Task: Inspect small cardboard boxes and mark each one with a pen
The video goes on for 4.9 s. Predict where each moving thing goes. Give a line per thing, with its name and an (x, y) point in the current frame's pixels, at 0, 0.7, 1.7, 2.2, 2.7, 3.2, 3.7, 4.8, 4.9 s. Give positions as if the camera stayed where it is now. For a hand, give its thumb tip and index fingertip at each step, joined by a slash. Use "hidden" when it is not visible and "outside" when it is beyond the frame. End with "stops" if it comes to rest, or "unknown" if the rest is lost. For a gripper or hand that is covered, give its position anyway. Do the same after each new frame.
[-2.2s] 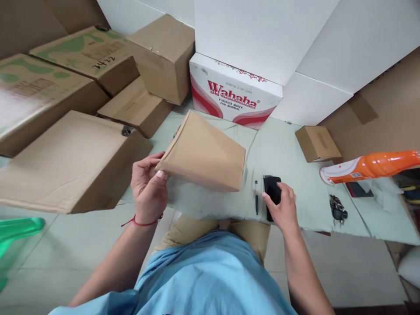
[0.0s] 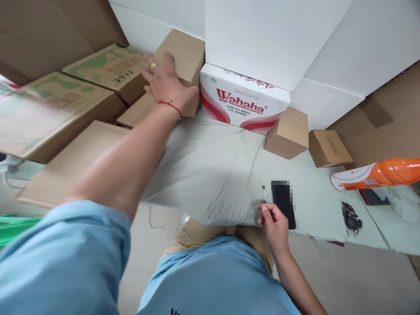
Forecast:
taped cardboard box with torn corner: (180, 68) (236, 188) (247, 190) (233, 198) (244, 190) (256, 184) (253, 206) (241, 176) (243, 186)
right hand: (262, 205)/(257, 209) (267, 196)/(273, 183) (266, 223)/(271, 201) (260, 238)/(263, 224) (265, 235)/(265, 212) (261, 226)/(276, 205) (280, 227)/(263, 211) (276, 200)/(269, 184) (274, 208)/(268, 195)

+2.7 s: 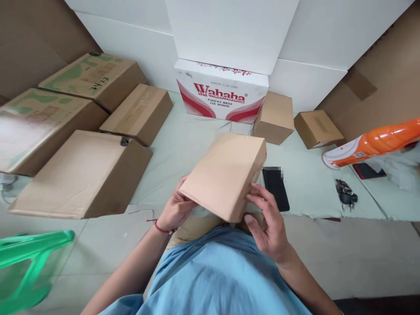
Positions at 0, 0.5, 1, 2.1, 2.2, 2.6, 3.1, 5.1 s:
gray and black pen: (253, 195) (253, 195) (253, 195) (253, 195) (253, 195) (253, 195) (268, 188) (283, 206)
taped cardboard box with torn corner: (224, 176) (236, 168) (234, 189) (220, 162) (223, 172) (225, 173) (225, 169) (245, 209)
left hand: (202, 201)/(200, 180) (200, 185)/(205, 174) (202, 185)/(195, 170) (184, 174)/(213, 186) (183, 173)/(216, 191) (179, 180)/(175, 173) (226, 201)/(229, 172) (199, 232)/(204, 179)
right hand: (250, 216)/(248, 194) (249, 209)/(258, 185) (266, 207)/(251, 195) (257, 181)/(250, 167) (257, 189)/(249, 177) (262, 190)/(264, 189) (266, 195)/(269, 198) (283, 203)/(283, 193)

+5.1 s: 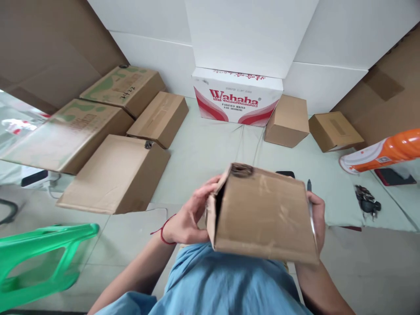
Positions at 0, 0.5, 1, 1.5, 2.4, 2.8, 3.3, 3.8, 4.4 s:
black smartphone: (285, 175) (285, 175) (285, 175) (285, 175) (285, 175) (286, 190) (283, 188) (280, 189) (271, 182)
gray and black pen: (312, 213) (295, 204) (294, 164) hidden (307, 176) (309, 185) stops
taped cardboard box with torn corner: (262, 213) (250, 187) (245, 179) (248, 184) (242, 184) (246, 184) (247, 185) (242, 186) (239, 185)
left hand: (219, 232)/(222, 182) (232, 178)/(234, 154) (241, 157)/(240, 149) (241, 162)/(241, 153) stops
right hand: (301, 208)/(301, 198) (283, 215)/(292, 202) (356, 184)/(324, 195) (274, 148)/(271, 152) (312, 169)/(316, 179) (290, 191)/(301, 194) (279, 198)/(296, 191) (264, 200)/(299, 174) (254, 195)/(293, 172)

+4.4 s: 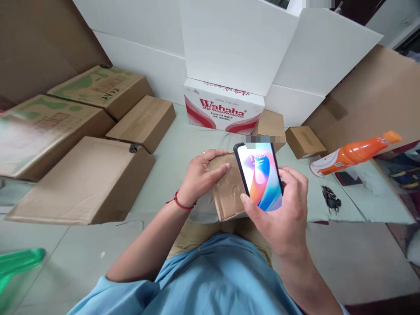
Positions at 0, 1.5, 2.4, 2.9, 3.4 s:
black smartphone: (260, 175) (259, 191) stops
taped cardboard box with torn corner: (230, 186) (208, 212) (298, 147) (294, 137) (294, 137)
left hand: (231, 164)/(230, 157) (184, 176)/(191, 168) (196, 190)/(196, 189) unknown
right hand: (244, 192)/(275, 171) (250, 200)/(239, 182) (289, 160)/(320, 153) (285, 157)/(307, 148) (251, 168)/(251, 162)

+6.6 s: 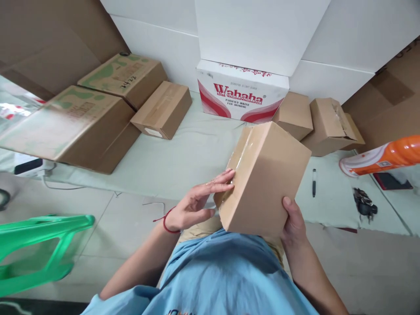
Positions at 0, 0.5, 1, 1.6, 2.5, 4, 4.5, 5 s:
gray and black pen: (314, 182) (314, 182) (314, 182) (314, 182) (313, 176) (270, 163) (274, 166) (281, 165)
tan cardboard box with black corner mark: (264, 179) (263, 184) (230, 188) (241, 182) (230, 175) stops
left hand: (218, 212)/(232, 186) (219, 192)/(222, 179) (191, 191)/(207, 169) (201, 211)/(209, 188) (247, 211)/(249, 189) (252, 228)/(254, 189) stops
right hand: (283, 196)/(273, 181) (276, 214)/(278, 196) (259, 214)/(259, 192) (263, 216)/(261, 190) (305, 184)/(307, 186) (255, 152)/(256, 154) (257, 157)/(257, 159) (267, 154)/(267, 156)

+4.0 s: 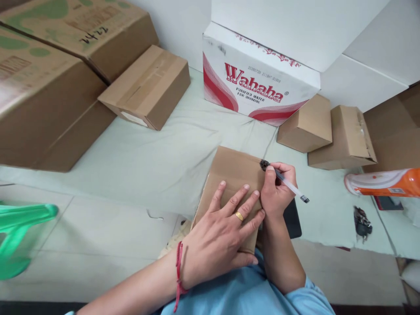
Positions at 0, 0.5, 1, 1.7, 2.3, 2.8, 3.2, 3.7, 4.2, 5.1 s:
black smartphone: (293, 219) (293, 219) (293, 219) (293, 219) (291, 209) (284, 183) (289, 188) (282, 194) (291, 200) (291, 200)
gray and black pen: (289, 185) (292, 189) (301, 189) (320, 206) (322, 213) stops
tan cardboard box with black corner mark: (231, 192) (232, 192) (234, 192) (230, 190) (237, 196) (237, 196) (237, 196) (237, 196) (230, 196) (385, 231)
left hand: (258, 262)/(265, 214) (258, 263)/(266, 214) (257, 263)/(264, 216) (244, 244)/(262, 213) (253, 248)/(266, 212) (230, 238)/(233, 210) (209, 221)/(202, 195) (200, 202)/(193, 184) (207, 205)/(210, 188) (226, 214)/(228, 209)
right hand: (271, 168)/(270, 168) (272, 173)/(270, 175) (285, 173)/(283, 174) (297, 208)/(305, 207) (276, 208)/(292, 202) (257, 189)/(288, 175) (269, 189)/(292, 180) (273, 192)/(288, 192) (259, 231)/(251, 188) (416, 268)/(401, 240)

